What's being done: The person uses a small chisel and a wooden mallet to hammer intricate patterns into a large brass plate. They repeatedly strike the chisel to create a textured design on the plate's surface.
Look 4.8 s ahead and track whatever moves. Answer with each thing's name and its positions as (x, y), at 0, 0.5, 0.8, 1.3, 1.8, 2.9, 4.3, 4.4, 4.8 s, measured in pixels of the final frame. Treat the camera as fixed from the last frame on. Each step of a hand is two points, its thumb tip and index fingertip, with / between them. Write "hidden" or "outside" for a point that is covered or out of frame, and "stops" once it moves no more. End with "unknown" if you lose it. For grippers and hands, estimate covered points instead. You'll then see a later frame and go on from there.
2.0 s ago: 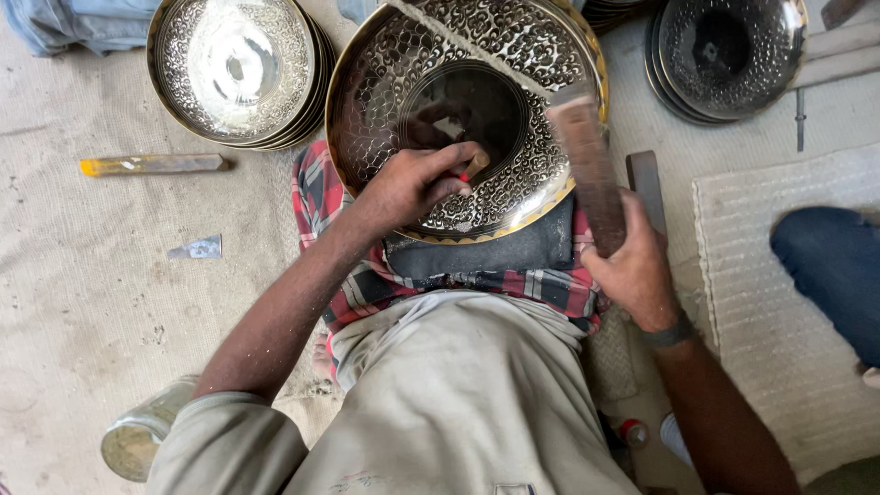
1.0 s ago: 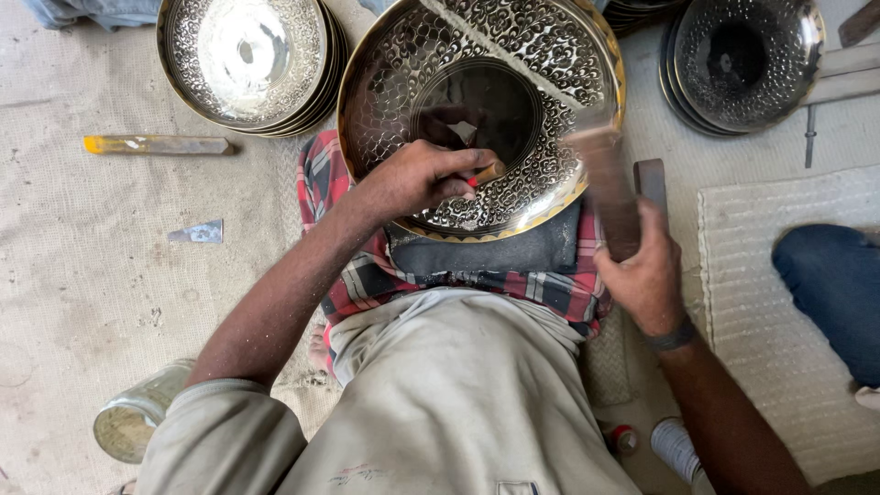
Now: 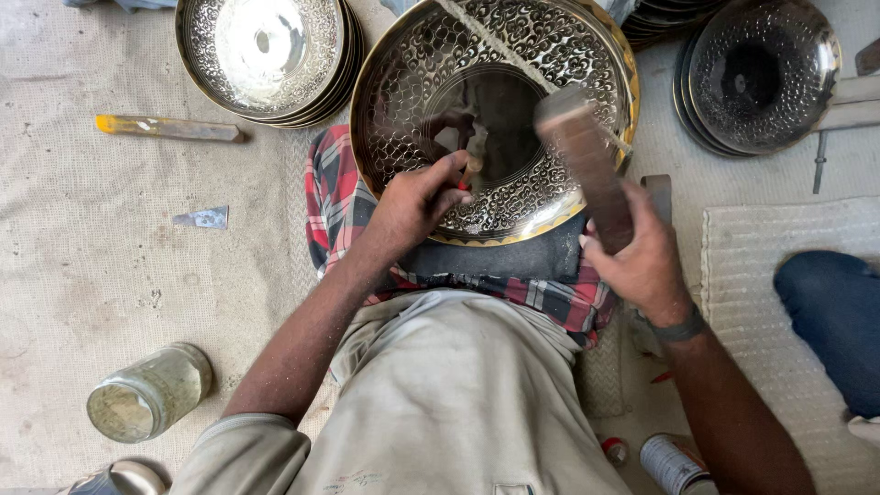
small chisel with red band: (469, 172) (468, 177) (468, 179) (466, 184) (466, 181) (405, 200) (379, 165) (411, 158) (474, 186)
wooden bar mallet: (593, 182) (608, 163) (572, 195) (571, 214) (558, 193) (521, 174) (609, 138) (611, 165) (670, 104)
left hand: (467, 200)/(467, 159) (466, 200)/(467, 158) (467, 202)/(472, 159) (468, 206)/(477, 161) (466, 199)/(469, 163) (423, 208)/(398, 171) (393, 176)/(366, 145) (421, 174)/(407, 139) (480, 201)/(468, 155)
right hand: (587, 239)/(608, 180) (598, 227)/(620, 171) (601, 240)/(611, 180) (600, 252)/(605, 194) (591, 250)/(603, 187) (570, 209)/(517, 143) (580, 205)/(632, 137) (569, 225)/(624, 175) (626, 173)/(695, 133)

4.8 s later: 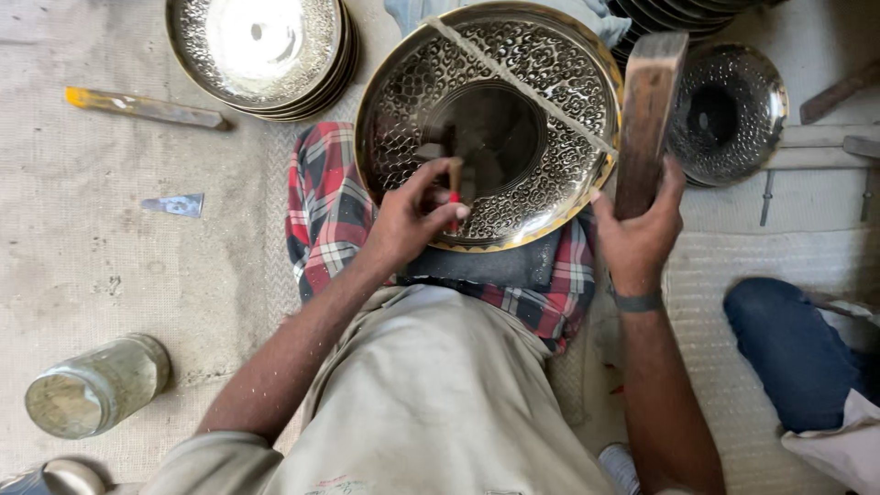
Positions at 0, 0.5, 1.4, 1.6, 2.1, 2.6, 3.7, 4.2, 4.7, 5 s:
small chisel with red band: (455, 194) (506, 222) (505, 227) (505, 227) (503, 227) (503, 217) stops
wooden bar mallet: (645, 135) (585, 259) (626, 257) (626, 257) (606, 271) (605, 252) (623, 246) (619, 253) (598, 257) (568, 258)
left hand: (460, 210)/(452, 163) (489, 234)/(520, 202) (490, 247)/(523, 209) (486, 242)/(525, 209) (486, 240)/(523, 211) (496, 239)/(521, 199) (485, 228)/(519, 196) stops
right hand: (600, 195)/(664, 164) (575, 301)/(603, 262) (584, 310)/(608, 267) (583, 310)/(606, 271) (590, 313)/(619, 271) (590, 305)/(615, 260) (594, 300)/(621, 253) (600, 292)/(636, 256) (588, 302)/(618, 258) (585, 303)/(616, 259)

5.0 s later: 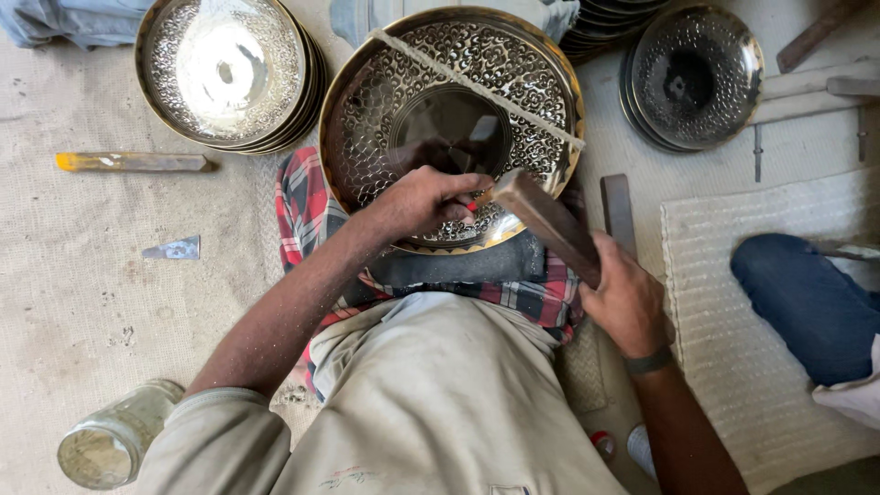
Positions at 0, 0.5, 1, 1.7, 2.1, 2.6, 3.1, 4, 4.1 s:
wooden bar mallet: (557, 234) (582, 228) (579, 231) (605, 228) (597, 233) (562, 239) (588, 244) (561, 247) (622, 243)
left hand: (472, 218)/(493, 179) (470, 215)/(494, 175) (473, 213)/(498, 178) (474, 216)/(501, 179) (474, 214)/(502, 180) (475, 214)/(502, 179) (480, 217)/(515, 187) (481, 212)/(516, 183) (481, 212)/(512, 180)
right hand: (580, 276)/(604, 227) (585, 274)/(609, 227) (577, 282)/(606, 236) (572, 279)/(599, 234) (575, 276)/(603, 235) (581, 274)/(603, 247) (567, 288)/(599, 250) (569, 288)/(602, 249) (580, 281)/(625, 249)

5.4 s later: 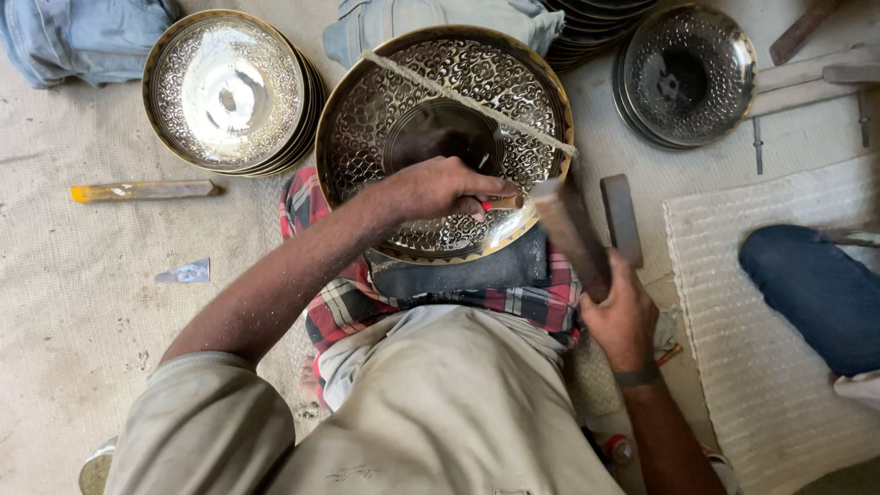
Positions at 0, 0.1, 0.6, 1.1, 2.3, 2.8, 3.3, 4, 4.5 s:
small chisel with red band: (496, 203) (494, 205) (427, 165) (437, 211) (452, 209) (451, 212) (447, 209) (454, 216) (457, 216)
wooden bar mallet: (576, 247) (605, 251) (641, 236) (569, 243) (546, 236) (536, 240) (550, 239) (581, 227) (562, 235)
left hand: (483, 215)/(518, 189) (484, 216)/(519, 189) (437, 180)/(424, 139) (442, 233)/(438, 192) (450, 229)/(466, 190) (445, 228)/(465, 191) (446, 228)/(461, 193) (448, 233)/(466, 195) (448, 233)/(469, 195)
right hand: (582, 290)/(610, 247) (586, 291)/(621, 252) (580, 285)/(614, 255) (559, 287)/(579, 244) (558, 283)/(578, 236) (558, 282)/(577, 234) (552, 292)/(571, 243) (553, 281)/(573, 240) (558, 287)/(580, 240)

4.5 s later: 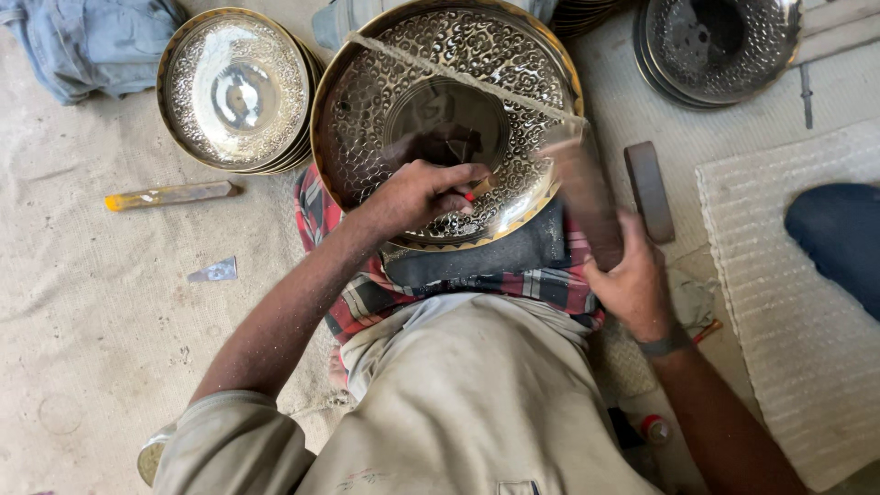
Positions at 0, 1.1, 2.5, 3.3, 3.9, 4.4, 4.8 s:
small chisel with red band: (476, 191) (474, 194) (479, 208) (479, 210) (484, 213) (431, 190) (390, 236)
wooden bar mallet: (590, 206) (591, 221) (600, 233) (584, 240) (577, 242) (640, 232) (578, 146)
left hand: (467, 210)/(487, 169) (467, 208)/(488, 171) (471, 225)/(497, 188) (471, 224)/(496, 191) (471, 224)/(500, 199) (436, 208)/(436, 174) (402, 234)/(372, 223)
right hand: (587, 262)/(610, 210) (587, 268)/(612, 217) (581, 282)/(603, 236) (586, 282)/(613, 245) (587, 282)/(609, 240) (593, 274)/(619, 242) (522, 213)/(524, 180)

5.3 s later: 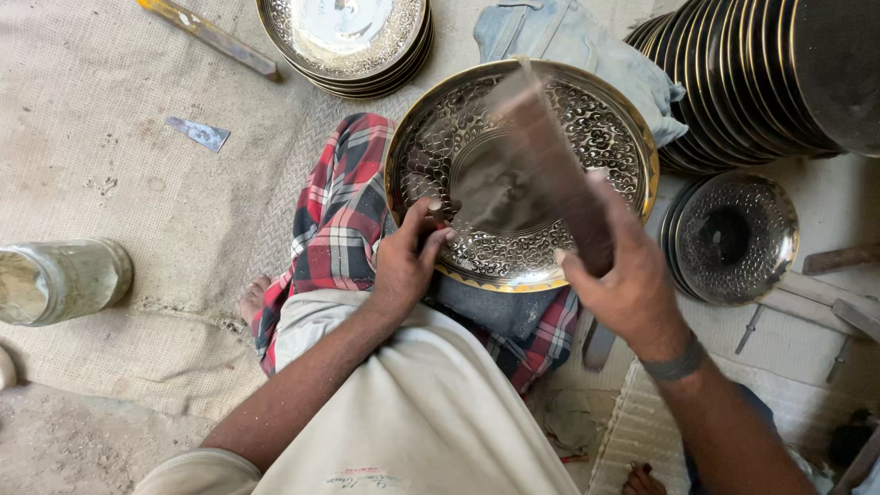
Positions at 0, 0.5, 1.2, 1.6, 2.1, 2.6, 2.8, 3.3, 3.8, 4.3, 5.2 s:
wooden bar mallet: (561, 186) (582, 243) (547, 226) (596, 160) (556, 197) (549, 193) (547, 194) (551, 224) (601, 173) (557, 196) (556, 196)
right hand: (566, 258)/(587, 174) (587, 264)/(558, 182) (578, 273)/(560, 189) (570, 252)/(582, 165) (573, 255)/(585, 173) (577, 255)/(552, 186) (577, 259)/(554, 182) (589, 270)/(567, 193) (584, 248)/(602, 167) (579, 255)/(591, 175) (582, 262)/(571, 189)

